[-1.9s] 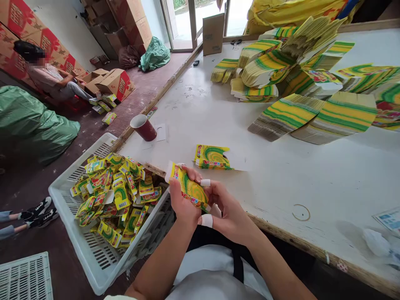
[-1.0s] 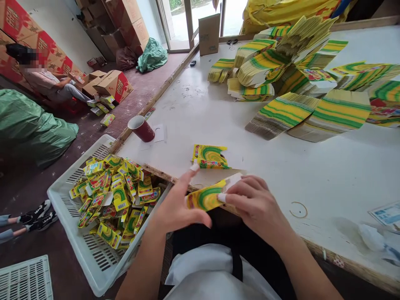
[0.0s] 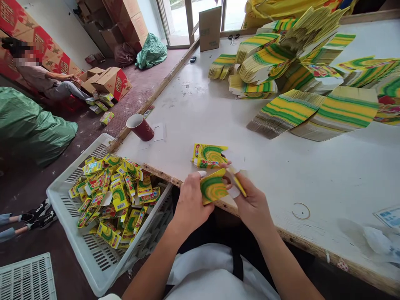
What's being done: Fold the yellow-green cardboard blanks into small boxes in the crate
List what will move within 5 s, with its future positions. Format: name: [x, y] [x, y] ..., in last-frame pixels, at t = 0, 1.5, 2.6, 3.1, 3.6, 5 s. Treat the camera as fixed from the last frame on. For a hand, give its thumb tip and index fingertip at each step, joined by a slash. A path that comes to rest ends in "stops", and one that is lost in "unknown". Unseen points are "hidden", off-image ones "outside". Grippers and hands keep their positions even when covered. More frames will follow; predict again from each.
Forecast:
yellow-green cardboard box: [214, 186] [208, 191] [170, 168] [129, 220] stops
yellow-green cardboard box: [210, 155] [210, 155] [210, 155] [208, 161] [193, 182] [218, 202]
left hand: [209, 199]/[206, 176] [211, 206]/[206, 185] [177, 182]/[171, 172] [162, 176]/[182, 169] [175, 183]/[194, 172] [218, 213]/[220, 188]
right hand: [224, 187]/[223, 163] [219, 200]/[213, 198] [215, 185]/[220, 160] [223, 181]/[218, 162] [204, 201]/[204, 184] [219, 191]/[206, 176]

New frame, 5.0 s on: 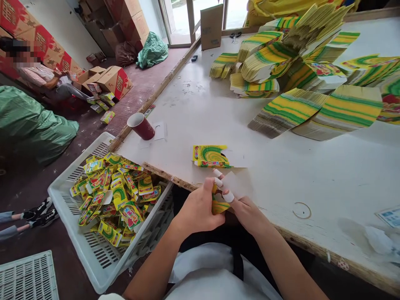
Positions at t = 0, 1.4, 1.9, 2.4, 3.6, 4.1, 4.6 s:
yellow-green cardboard box: [219, 201] [114, 174] hidden hidden hidden hidden hidden
yellow-green cardboard box: [211, 156] [211, 156] [197, 180] [199, 183] [220, 203] [218, 192] [210, 192]
left hand: [219, 212]/[222, 187] [118, 188]/[145, 172] [183, 181]/[187, 169] [189, 188]/[198, 172] [223, 213]/[223, 186] [216, 206]/[211, 184] [213, 207]/[209, 182]
right hand: [220, 190]/[208, 175] [225, 171]/[224, 156] [220, 193]/[213, 174] [207, 201]/[207, 184] [226, 186]/[212, 172] [226, 196]/[215, 175] [223, 199]/[213, 195]

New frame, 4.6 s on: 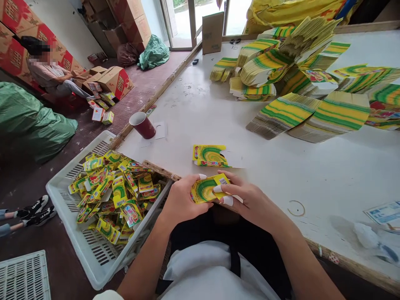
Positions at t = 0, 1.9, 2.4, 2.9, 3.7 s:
heap of folded yellow-green boxes: [112, 195] [108, 191] [119, 195] [114, 193] [97, 199]
left hand: [212, 203]/[208, 179] [157, 192]/[155, 179] [130, 170]/[123, 170] [133, 178]/[129, 174] [176, 171]/[172, 155]
right hand: [222, 195]/[212, 192] [231, 180]/[231, 167] unknown

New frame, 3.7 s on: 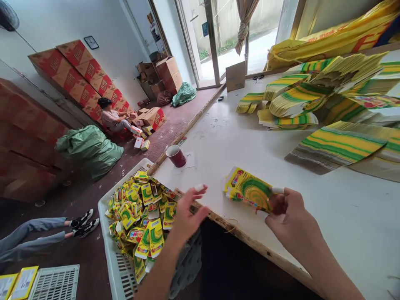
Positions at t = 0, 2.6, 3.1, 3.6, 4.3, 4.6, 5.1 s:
yellow-green cardboard box: [251, 189] [274, 241] [271, 239] [262, 239] hidden hidden hidden
yellow-green cardboard box: hidden [246, 195] [246, 195] [246, 195] [248, 190] [237, 210] [240, 220]
left hand: [211, 206]/[206, 187] [284, 264]/[263, 221] [284, 265]/[267, 228] [274, 263]/[260, 226] [199, 209]/[190, 194] [231, 218]/[232, 195] [222, 217]/[241, 206]

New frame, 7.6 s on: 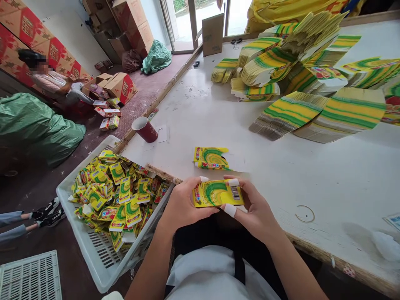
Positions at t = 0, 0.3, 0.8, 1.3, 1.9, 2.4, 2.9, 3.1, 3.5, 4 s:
yellow-green cardboard box: [217, 193] [100, 171] hidden hidden hidden hidden hidden hidden hidden hidden
yellow-green cardboard box: [211, 157] [211, 157] [207, 166] [200, 186] [215, 194] [224, 200] [222, 193] [227, 191] [218, 195] [139, 178]
left hand: [219, 211]/[210, 184] [113, 181]/[138, 172] [179, 179]/[186, 168] [189, 190]/[200, 176] [230, 214]/[217, 180] [231, 208]/[223, 182] [226, 211]/[221, 185] [219, 205]/[216, 183] [214, 210]/[213, 187] [152, 191]/[160, 176]
right hand: [222, 202]/[225, 185] [223, 177]/[225, 161] [221, 186]/[222, 169] [210, 205]/[210, 190] [234, 198]/[227, 189] [241, 187]/[222, 169] [221, 201]/[216, 176] [233, 196]/[230, 172] [232, 202]/[220, 198] [220, 179]/[221, 162]

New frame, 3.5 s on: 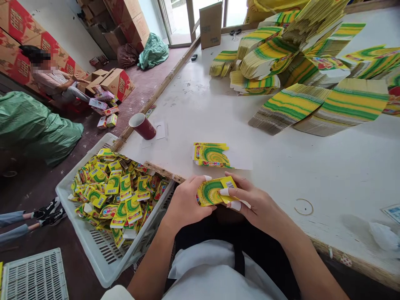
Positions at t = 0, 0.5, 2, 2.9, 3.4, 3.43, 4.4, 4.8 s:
yellow-green cardboard box: [216, 191] [135, 175] hidden hidden hidden hidden hidden hidden
yellow-green cardboard box: [212, 154] [212, 154] [207, 192] [216, 194] [217, 192] [217, 192] [192, 181] hidden
left hand: [212, 206]/[211, 183] [149, 188]/[157, 173] [206, 207]/[199, 164] [218, 202]/[212, 175] [218, 207]/[209, 178] [218, 208]/[209, 178] [195, 190]/[185, 175] [150, 173]/[168, 169]
right hand: [231, 197]/[219, 194] [218, 175]/[219, 157] [234, 191]/[218, 196] [223, 195]/[213, 177] [230, 196]/[218, 194] [231, 197]/[219, 195] [213, 186]/[217, 161] [230, 167]/[219, 154]

